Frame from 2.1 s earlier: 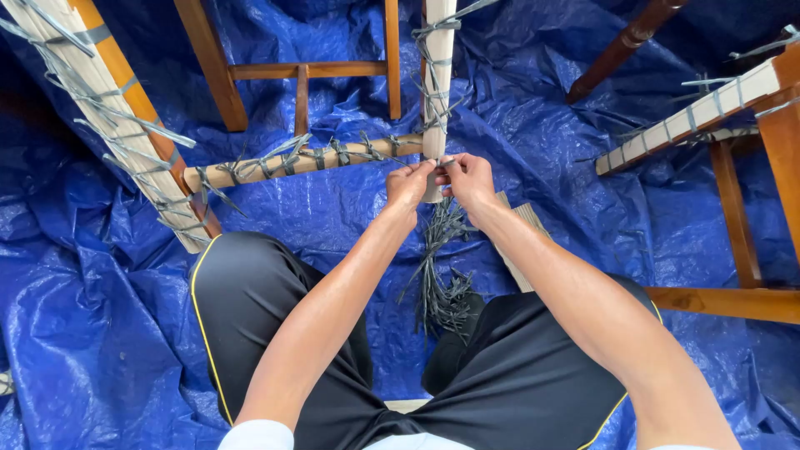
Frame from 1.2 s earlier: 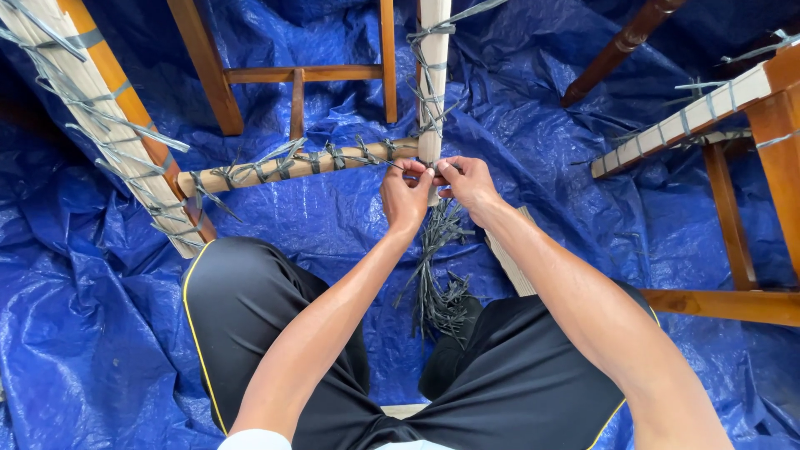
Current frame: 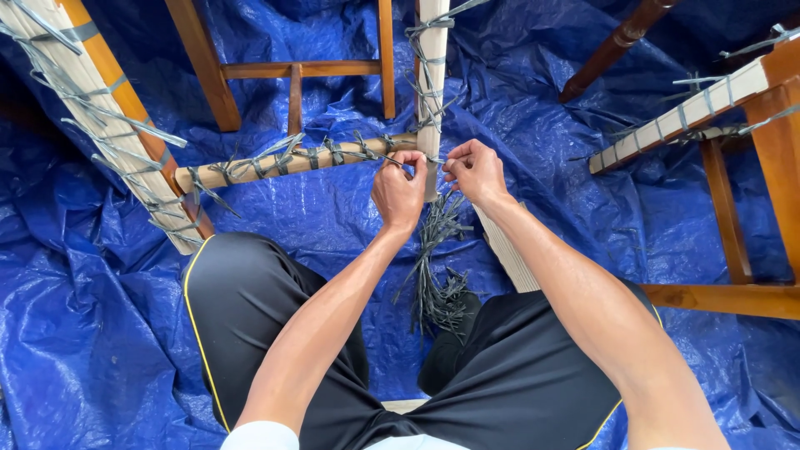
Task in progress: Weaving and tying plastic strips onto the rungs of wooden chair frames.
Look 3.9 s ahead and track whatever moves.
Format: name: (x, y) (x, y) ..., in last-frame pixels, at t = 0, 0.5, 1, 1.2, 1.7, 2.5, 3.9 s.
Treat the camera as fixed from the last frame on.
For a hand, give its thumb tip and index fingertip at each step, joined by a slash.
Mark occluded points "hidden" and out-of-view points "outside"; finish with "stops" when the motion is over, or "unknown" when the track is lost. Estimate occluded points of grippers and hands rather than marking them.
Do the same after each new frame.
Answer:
bundle of grey plastic strips: (425, 256) (425, 256) (438, 244) (445, 243) (478, 214) (444, 174) (455, 156)
single grey plastic strip: (432, 160) (439, 139) stops
left hand: (424, 157)/(418, 159) (400, 219)/(396, 217) (439, 256)/(427, 234) (427, 244)/(426, 234) (414, 227)/(409, 221) (423, 198)/(415, 193) (408, 183)/(408, 172)
right hand: (452, 161)/(451, 158) (548, 162)/(547, 152) (629, 186)/(625, 185) (625, 188)/(625, 187) (588, 185)/(590, 184) (553, 121)/(545, 126) (451, 177)/(436, 168)

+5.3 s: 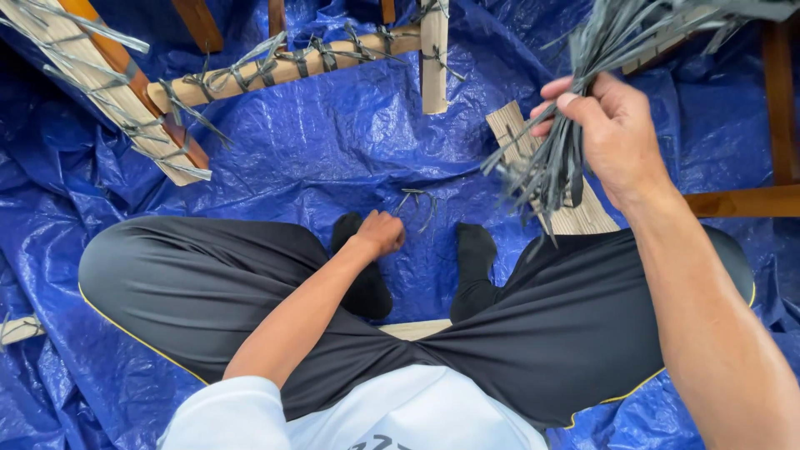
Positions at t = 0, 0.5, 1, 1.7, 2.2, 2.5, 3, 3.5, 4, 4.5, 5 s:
bundle of grey plastic strips: (578, 100) (476, 178) stops
single grey plastic strip: (405, 204) (437, 198) (438, 142) (558, 64) (505, 84) (458, 107) (447, 109) (433, 102) (430, 104) (437, 97) (422, 93)
left hand: (394, 243)/(397, 245) (421, 207)/(431, 193) (404, 140)/(408, 138) outside (441, 148)/(449, 148) (405, 107)/(420, 122) (409, 103)/(413, 97) (407, 115)/(409, 105) (433, 115)/(425, 100) (424, 113)/(427, 102) (402, 103)/(391, 109)
right hand: (566, 100)/(547, 92) (458, 163)/(453, 136) (474, 143)/(471, 163) (569, 63)/(559, 80) (517, 85)/(508, 83) (463, 104)/(460, 101) (470, 118)/(472, 117) (476, 134)/(486, 136) (437, 104)/(442, 101) (453, 81)/(446, 92) (444, 99)/(444, 94)

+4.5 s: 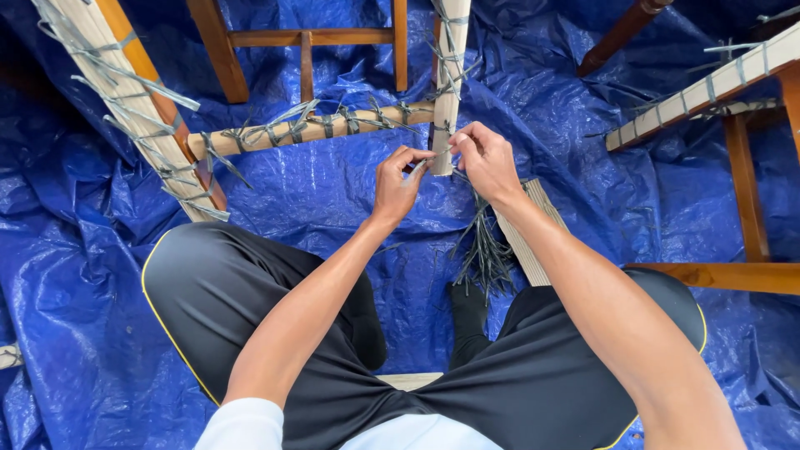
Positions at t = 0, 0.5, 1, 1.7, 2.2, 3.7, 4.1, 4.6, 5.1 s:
single grey plastic strip: (442, 151) (428, 147) (437, 169) (439, 158) stops
left hand: (430, 164)/(433, 154) (410, 154)/(400, 158) (438, 191)/(436, 184) (430, 163)/(439, 154) (433, 156)/(435, 164) (401, 139)/(403, 141) (404, 136)/(403, 134) (403, 138)/(402, 138) (424, 142)/(421, 150)
right hand: (458, 138)/(450, 147) (448, 153)/(449, 149) (441, 156)/(442, 149) (441, 166)/(443, 160) (447, 168)/(446, 160) (466, 167)/(472, 171) (476, 167)/(481, 172) (445, 154)/(456, 164) (453, 157)/(454, 166)

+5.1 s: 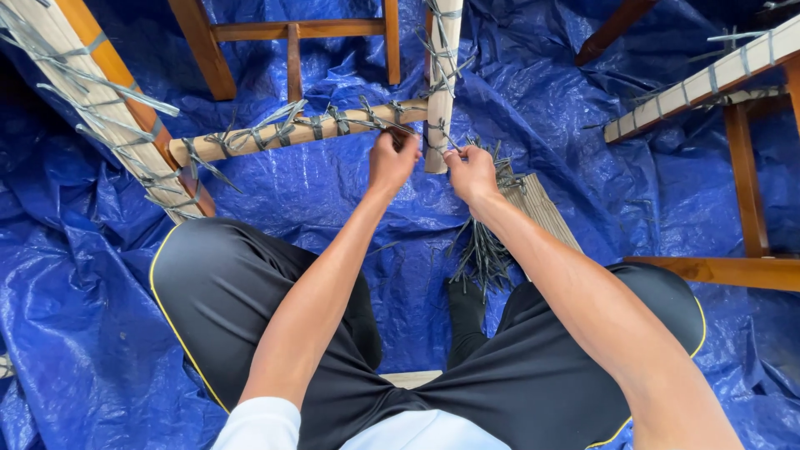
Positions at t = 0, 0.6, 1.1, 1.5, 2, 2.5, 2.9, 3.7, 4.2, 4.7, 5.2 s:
left hand: (417, 136)/(414, 144) (428, 145)/(426, 156) (433, 152)/(433, 156) (429, 151)/(433, 156) (427, 153)/(433, 158) (428, 153)/(433, 156) (429, 153)/(433, 162) (418, 146)/(421, 148) (429, 152)/(424, 147) (426, 157)/(424, 151) (414, 147)/(409, 147)
right hand: (447, 151)/(449, 160) (438, 159)/(433, 167) (427, 169)/(424, 179) (441, 160)/(462, 145) (432, 160)/(444, 146) (443, 156)/(442, 149) (435, 150)/(445, 147) (428, 155)/(436, 152) (434, 142)/(435, 146) (437, 140)/(442, 146) (449, 141)/(456, 149)

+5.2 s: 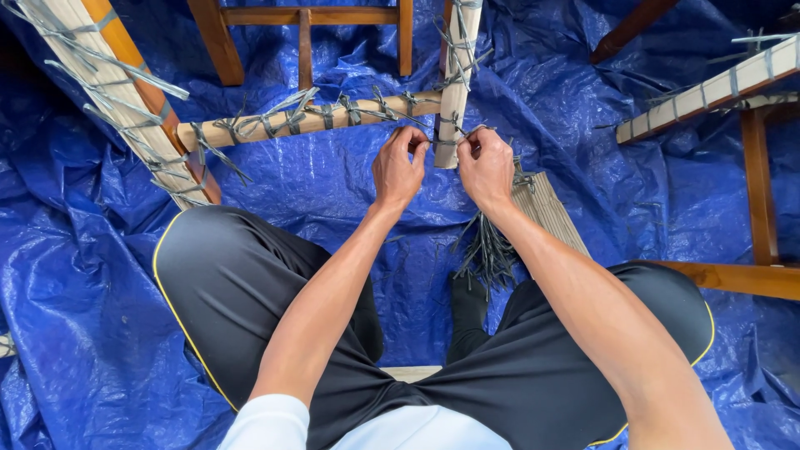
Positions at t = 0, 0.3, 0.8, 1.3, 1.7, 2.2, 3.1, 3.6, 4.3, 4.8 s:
bundle of grey plastic strips: (485, 228) (485, 228) (485, 228) (485, 228) (485, 228) (485, 228) (485, 228) (485, 228) (536, 202) (636, 144)
single grey plastic strip: hidden (393, 237) (393, 240) (389, 265) (397, 249) (433, 229) (490, 160) (564, 87) (554, 72) (577, 61)
left hand: (426, 143)/(422, 143) (418, 150)/(414, 149) (395, 260)/(386, 246) (378, 266)/(376, 262) (395, 252)/(395, 248) (414, 227)/(412, 225) (450, 162)/(450, 163) (476, 232)/(471, 223) (497, 235)/(483, 222) (456, 209)/(463, 206)
right hand: (463, 139)/(470, 147) (465, 152)/(483, 157) (519, 167)/(529, 165) (522, 162)/(531, 157) (519, 168)/(528, 163) (517, 169)/(525, 164) (502, 150)/(503, 164) (573, 101)/(562, 119) (525, 101)/(530, 109) (569, 84)/(567, 94)

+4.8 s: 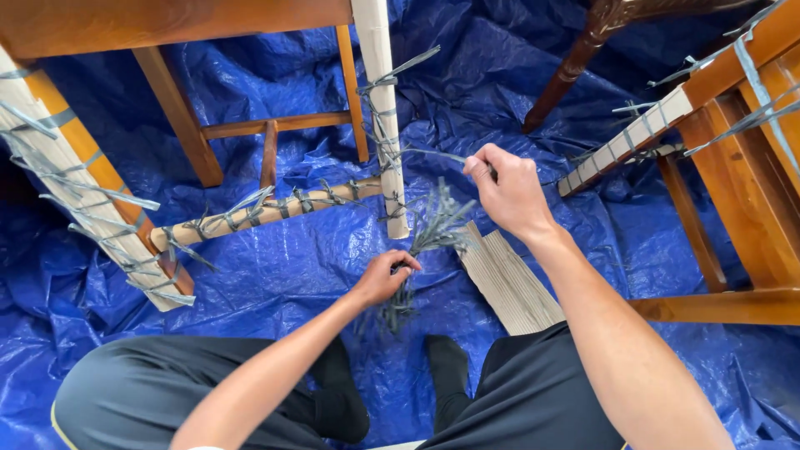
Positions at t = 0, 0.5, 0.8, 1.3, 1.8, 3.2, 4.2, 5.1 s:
bundle of grey plastic strips: (406, 260) (336, 215) (341, 197) (350, 203) (367, 206) (405, 300) (404, 329) (404, 329)
single grey plastic strip: (444, 155) (490, 130) hidden hidden hidden hidden hidden hidden
small bunch of grey plastic strips: hidden hidden hidden hidden (444, 163) (586, 123) (391, 179) (378, 141)
left hand: (408, 271)/(415, 268) (371, 204)/(362, 183) (396, 176)/(399, 179) (387, 178)/(404, 192) (394, 190)/(409, 209) (413, 302)/(410, 309) (394, 171)/(407, 177) (296, 115)/(324, 118)
right hand: (467, 161)/(470, 168) (515, 145)/(511, 157) (491, 205)/(491, 214) (438, 176)/(426, 179) (434, 166)/(427, 160) (602, 105)/(574, 116) (398, 198)/(406, 185) (443, 156)/(454, 165)

